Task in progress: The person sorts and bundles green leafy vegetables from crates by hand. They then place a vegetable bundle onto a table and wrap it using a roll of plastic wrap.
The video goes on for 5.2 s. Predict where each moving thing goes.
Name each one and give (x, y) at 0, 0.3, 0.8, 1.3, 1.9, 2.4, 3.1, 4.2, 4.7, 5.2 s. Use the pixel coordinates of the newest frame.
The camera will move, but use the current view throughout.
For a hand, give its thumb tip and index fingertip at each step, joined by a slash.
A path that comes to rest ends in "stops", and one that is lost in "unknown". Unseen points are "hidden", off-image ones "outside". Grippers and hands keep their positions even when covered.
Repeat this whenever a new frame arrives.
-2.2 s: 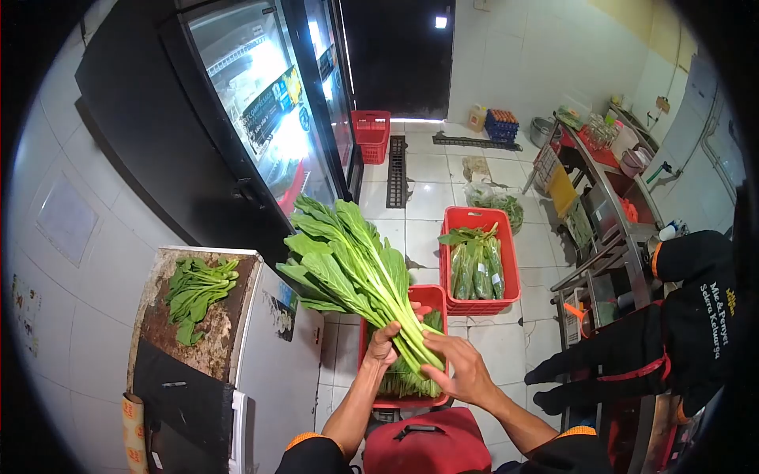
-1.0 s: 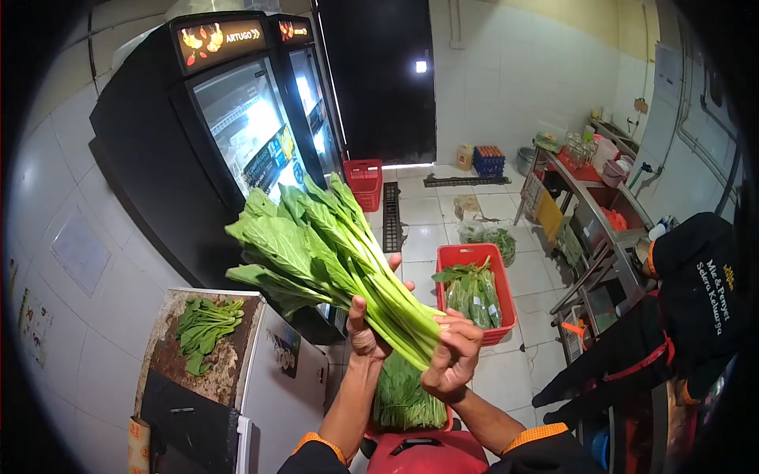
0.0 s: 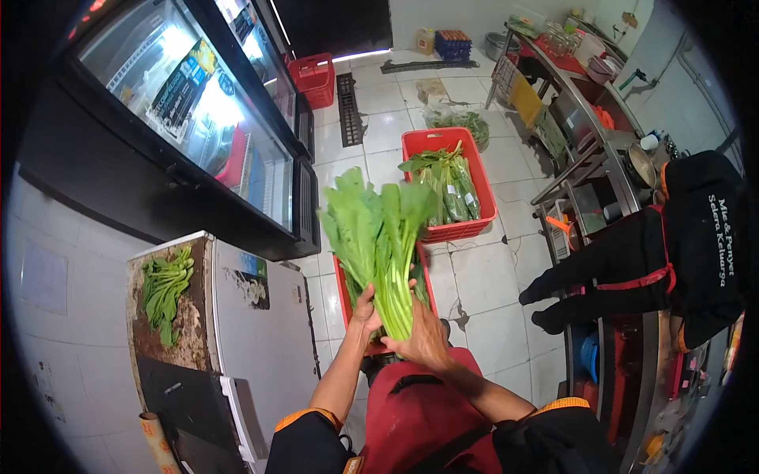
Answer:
large bunch of leafy greens: (382, 249) (357, 212) (327, 221) (306, 246) (262, 229) (248, 247) (163, 326) (284, 333) (115, 472) outside
short green stem piece: hidden hidden hidden (464, 261) (537, 337) (458, 248) (437, 127) hidden hidden hidden
left hand: (374, 279)/(402, 267) (368, 282)/(398, 247) (341, 290)/(377, 237) (296, 295)/(349, 216) (305, 227)/(322, 201) (287, 277)/(313, 225) (213, 374)/(216, 324) (300, 428)/(225, 366) outside/(114, 471) (207, 471)/(204, 462)
right hand: (388, 340)/(412, 294) (386, 332)/(415, 276) (415, 295)/(420, 283) (458, 283)/(441, 277) (517, 336)/(502, 325) (442, 272)/(437, 252) (465, 148)/(458, 121) (305, 375)/(307, 356) (181, 394)/(165, 368) (214, 466)/(198, 468)

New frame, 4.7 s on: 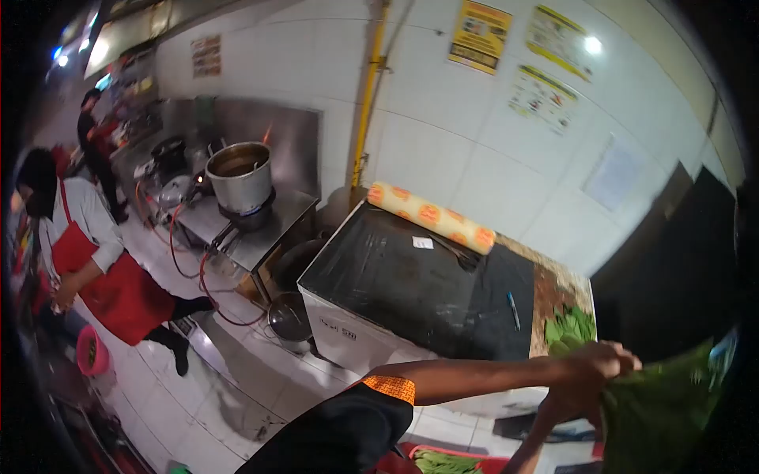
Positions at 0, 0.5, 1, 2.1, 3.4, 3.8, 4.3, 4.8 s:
large bunch of leafy greens: (646, 397) (379, 273) (396, 277) (437, 287) (442, 290) (440, 289) (440, 289) (446, 283)
thick leafy vegetable stalk: hidden hidden hidden hidden (472, 284) (463, 281) (467, 265) (504, 211)
left hand: (600, 411)/(637, 366) (434, 296)/(440, 295) (448, 309)/(453, 309) (465, 330)/(490, 295) (481, 316)/(483, 307) (471, 302)/(473, 291) (479, 284)/(477, 276) (510, 225)/(517, 210)
right hand: (554, 382)/(579, 383) (444, 321)/(443, 290) (455, 327)/(456, 286) (468, 352)/(471, 349) (523, 347)/(524, 342) (509, 307)/(501, 298) (502, 292)/(515, 284) (480, 315)/(480, 306)

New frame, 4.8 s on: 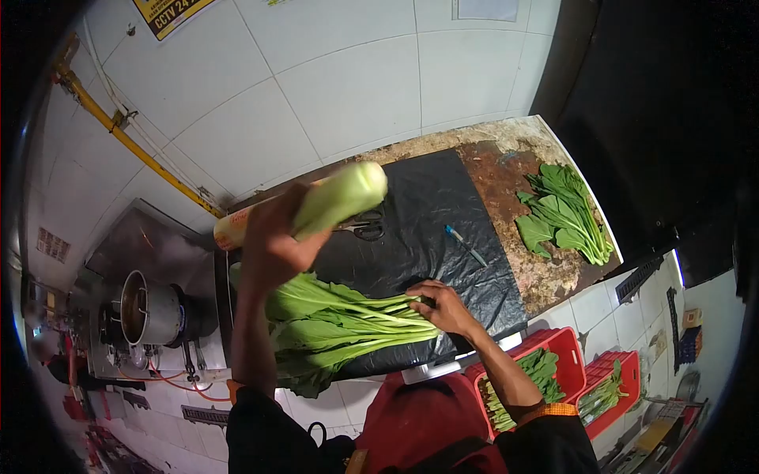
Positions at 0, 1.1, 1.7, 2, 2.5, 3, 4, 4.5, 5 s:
large bunch of leafy greens: (338, 326) (344, 337) (340, 323) (373, 327) (385, 322) stops
thick leafy vegetable stalk: (302, 222) (297, 271) hidden hidden hidden hidden hidden hidden hidden
thin leaf stem: hidden hidden hidden hidden hidden hidden (517, 407) (529, 410) (626, 314)
left hand: (337, 228)/(328, 190) (344, 282)/(347, 249) (408, 354)/(403, 289) (408, 354)/(420, 289) (541, 407)/(551, 395) (505, 402)/(512, 395) (514, 417)/(511, 415) (524, 399)/(523, 400) (613, 279)/(611, 265)
right hand: (415, 306)/(409, 293) (447, 273)/(429, 272) (426, 297)/(423, 288) (461, 331)/(467, 315) (510, 461)/(506, 459) (507, 467)/(505, 466) (512, 424)/(513, 423) (539, 426)/(537, 422) (632, 335)/(632, 330)

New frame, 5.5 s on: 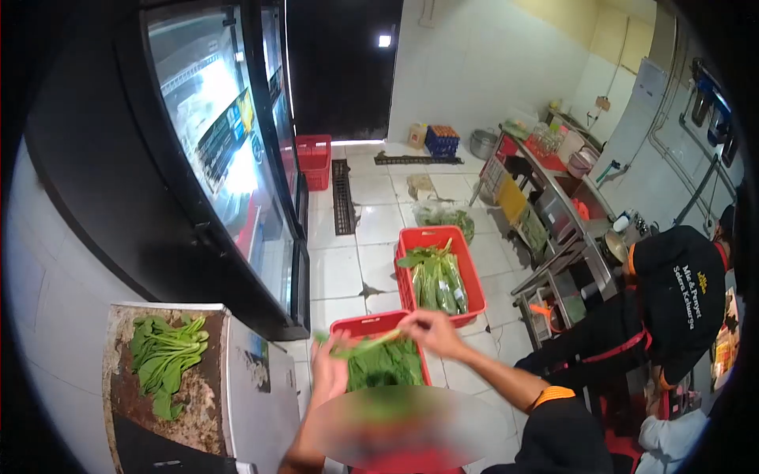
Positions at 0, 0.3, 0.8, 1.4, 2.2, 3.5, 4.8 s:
left hand: (332, 338)/(324, 330) (362, 289)/(345, 292) (370, 415)/(370, 415) (377, 413)/(369, 410) (384, 414)/(383, 411) (248, 410)/(242, 408) (385, 419)/(383, 416)
right hand: (406, 327)/(402, 327) (497, 246)/(500, 241) (406, 403)/(404, 401) (395, 412)/(402, 410) (408, 405)/(408, 402) (253, 369)/(246, 357) (390, 414)/(390, 414)

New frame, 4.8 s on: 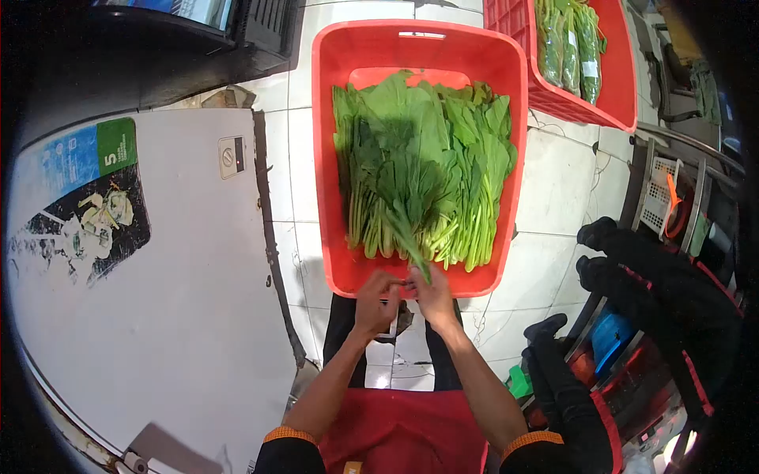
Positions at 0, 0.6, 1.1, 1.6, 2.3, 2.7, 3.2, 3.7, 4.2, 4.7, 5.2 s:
small slender vegetable stalk: (407, 235) (476, 241) (504, 268) (456, 459) hidden hidden hidden hidden hidden hidden hidden
long leafy vegetable stalk: hidden (375, 186) (370, 192) (308, 312) hidden hidden hidden hidden hidden outside hidden
left hand: (398, 284)/(397, 273) (395, 238)/(380, 227) (375, 250)/(375, 247) (328, 410)/(328, 404) unknown
right hand: (412, 272)/(411, 266) (485, 292)/(467, 293) (486, 314)/(476, 311) outside/(485, 461) unknown

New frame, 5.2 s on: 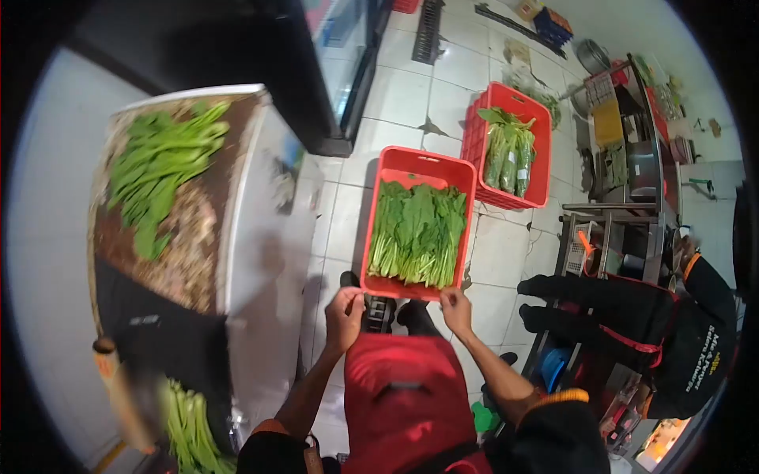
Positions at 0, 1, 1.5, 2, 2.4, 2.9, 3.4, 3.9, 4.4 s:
leafy vegetable stalk: hidden (389, 226) (389, 231) (391, 240) (417, 245) (490, 260) (692, 303) hidden (371, 330)
single green leaf with stem: hidden hidden hidden (406, 244) (442, 258) (529, 294) (676, 358) (650, 345) (647, 333)
left hand: (360, 297)/(359, 294) (383, 250)/(382, 247) (389, 255)/(388, 255) (392, 262)/(396, 262) (405, 275)/(408, 274) unknown
right hand: (444, 292)/(444, 293) (383, 264)/(383, 263) (397, 257)/(391, 259) (399, 268)/(398, 262) (421, 286)/(417, 281) unknown

